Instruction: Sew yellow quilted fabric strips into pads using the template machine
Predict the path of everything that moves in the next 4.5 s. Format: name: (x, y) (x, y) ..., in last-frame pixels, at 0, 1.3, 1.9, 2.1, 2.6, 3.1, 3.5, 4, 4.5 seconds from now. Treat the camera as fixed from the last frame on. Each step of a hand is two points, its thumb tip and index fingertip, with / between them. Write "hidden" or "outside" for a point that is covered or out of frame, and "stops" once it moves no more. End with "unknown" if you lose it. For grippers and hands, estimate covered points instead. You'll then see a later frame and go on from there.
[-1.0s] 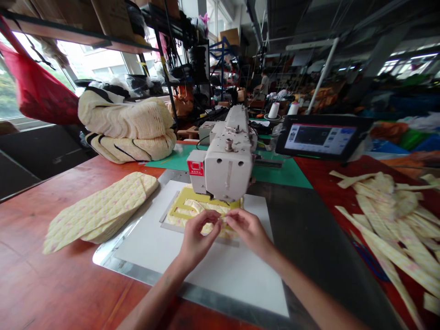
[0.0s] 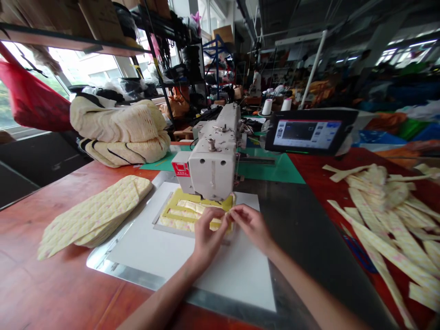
left hand: (228, 217)/(227, 218) (221, 216)/(222, 215) (211, 214)/(222, 212) (206, 212)/(219, 209) (214, 216)/(223, 210) (210, 220)/(220, 211) (208, 216)/(217, 212) (209, 210)/(216, 208) (206, 216)/(214, 214)
right hand: (232, 213)/(230, 214) (240, 208)/(238, 212) (229, 221)/(222, 216) (229, 219)/(221, 215) (229, 216)/(220, 210) (229, 216)/(219, 211) (232, 217)/(222, 212) (233, 214)/(224, 209) (231, 219)/(223, 218)

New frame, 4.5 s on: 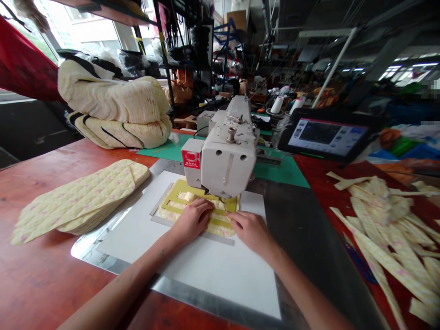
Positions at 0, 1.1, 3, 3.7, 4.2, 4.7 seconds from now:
yellow quilted pad: (196, 211) (196, 211) outside outside outside hidden
yellow fabric strip: (203, 201) (203, 201) outside hidden hidden hidden
yellow quilted pad: (81, 196) (81, 196) (81, 196) (75, 200) (173, 296) (190, 298)
left hand: (209, 212)/(217, 210) (190, 256)/(186, 261) outside (104, 200)/(108, 198) outside outside
right hand: (234, 217)/(226, 216) (293, 225)/(291, 227) (216, 305)/(206, 275) unknown

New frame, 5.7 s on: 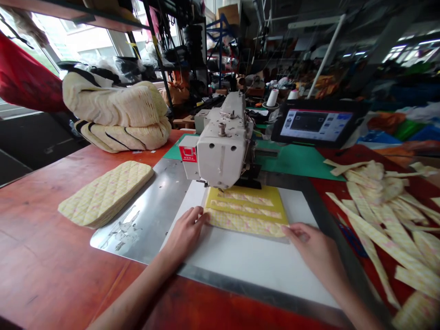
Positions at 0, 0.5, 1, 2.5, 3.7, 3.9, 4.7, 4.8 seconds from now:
yellow fabric strip: (377, 238) (377, 238) (377, 238) hidden (327, 319) (318, 302) (236, 276) (236, 280)
left hand: (204, 221)/(209, 219) (206, 224)/(211, 216) (210, 229)/(215, 219) (208, 230)/(212, 223) (286, 290)/(286, 290) (260, 270)/(253, 279) (232, 223)/(229, 222) (231, 226)/(231, 228)

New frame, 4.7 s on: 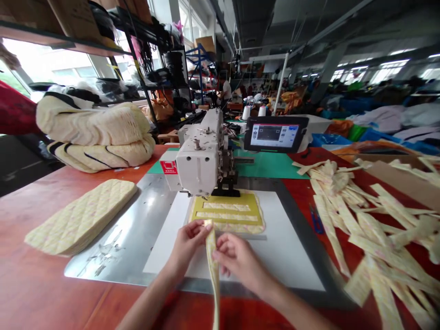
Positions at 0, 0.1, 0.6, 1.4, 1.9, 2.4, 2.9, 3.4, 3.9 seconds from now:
yellow fabric strip: (214, 268) (215, 272) (215, 270) (223, 276) (229, 266) (234, 204) (230, 206) (230, 203) (234, 206)
left hand: (212, 225)/(211, 225) (212, 228)/(214, 230) (215, 234)/(216, 234) (218, 237)/(214, 237) (214, 236)/(206, 238) (194, 239)/(194, 241) (193, 220)/(199, 216) (201, 216)/(207, 207) (205, 215)/(208, 211)
right hand: (211, 252)/(216, 249) (213, 253)/(218, 252) (217, 236)/(219, 233) (219, 233)/(220, 236) (220, 227)/(221, 229) (210, 208)/(209, 211) (210, 214)/(202, 209) (217, 209)/(206, 205) (224, 215)/(215, 206)

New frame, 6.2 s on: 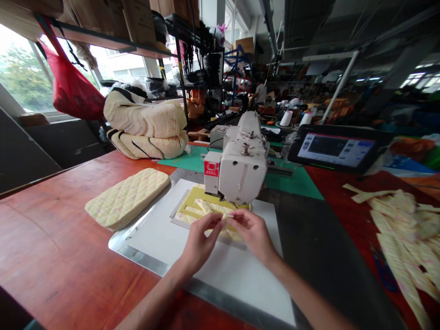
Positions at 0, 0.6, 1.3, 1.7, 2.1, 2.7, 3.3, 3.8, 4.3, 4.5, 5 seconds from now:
yellow fabric strip: (213, 209) (213, 209) (215, 211) (221, 209) (219, 201) (218, 201) (217, 201) (215, 202) (215, 202) (218, 203) (216, 199)
left hand: (224, 224)/(225, 222) (223, 225)/(223, 226) (226, 225)/(226, 228) (250, 238)/(250, 238) (238, 221)/(235, 222) (234, 224)/(236, 224) (229, 220)/(239, 217) (229, 220)/(238, 215) (227, 222)/(237, 216) (231, 222)/(236, 217) (225, 216)/(232, 212)
right hand: (228, 221)/(228, 218) (229, 224)/(228, 225) (232, 224)/(229, 227) (270, 225)/(267, 225) (273, 225)/(266, 230) (267, 228)/(263, 232) (247, 220)/(237, 211) (247, 224)/(237, 214) (249, 225)/(239, 217) (253, 224)/(242, 216) (246, 221)/(239, 219)

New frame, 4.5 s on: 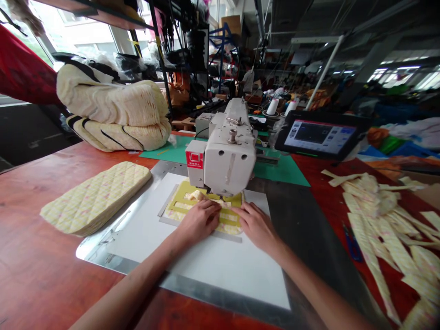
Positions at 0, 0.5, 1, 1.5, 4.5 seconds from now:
yellow quilted pad: (97, 195) (97, 195) (97, 195) (97, 195) (248, 251)
left hand: (218, 214)/(224, 209) (212, 208)/(219, 204) (216, 215)/(222, 211) (218, 224)/(222, 222) (212, 282)/(221, 269)
right hand: (241, 214)/(229, 206) (234, 211)/(227, 209) (239, 220)/(230, 216) (246, 216)/(237, 213) unknown

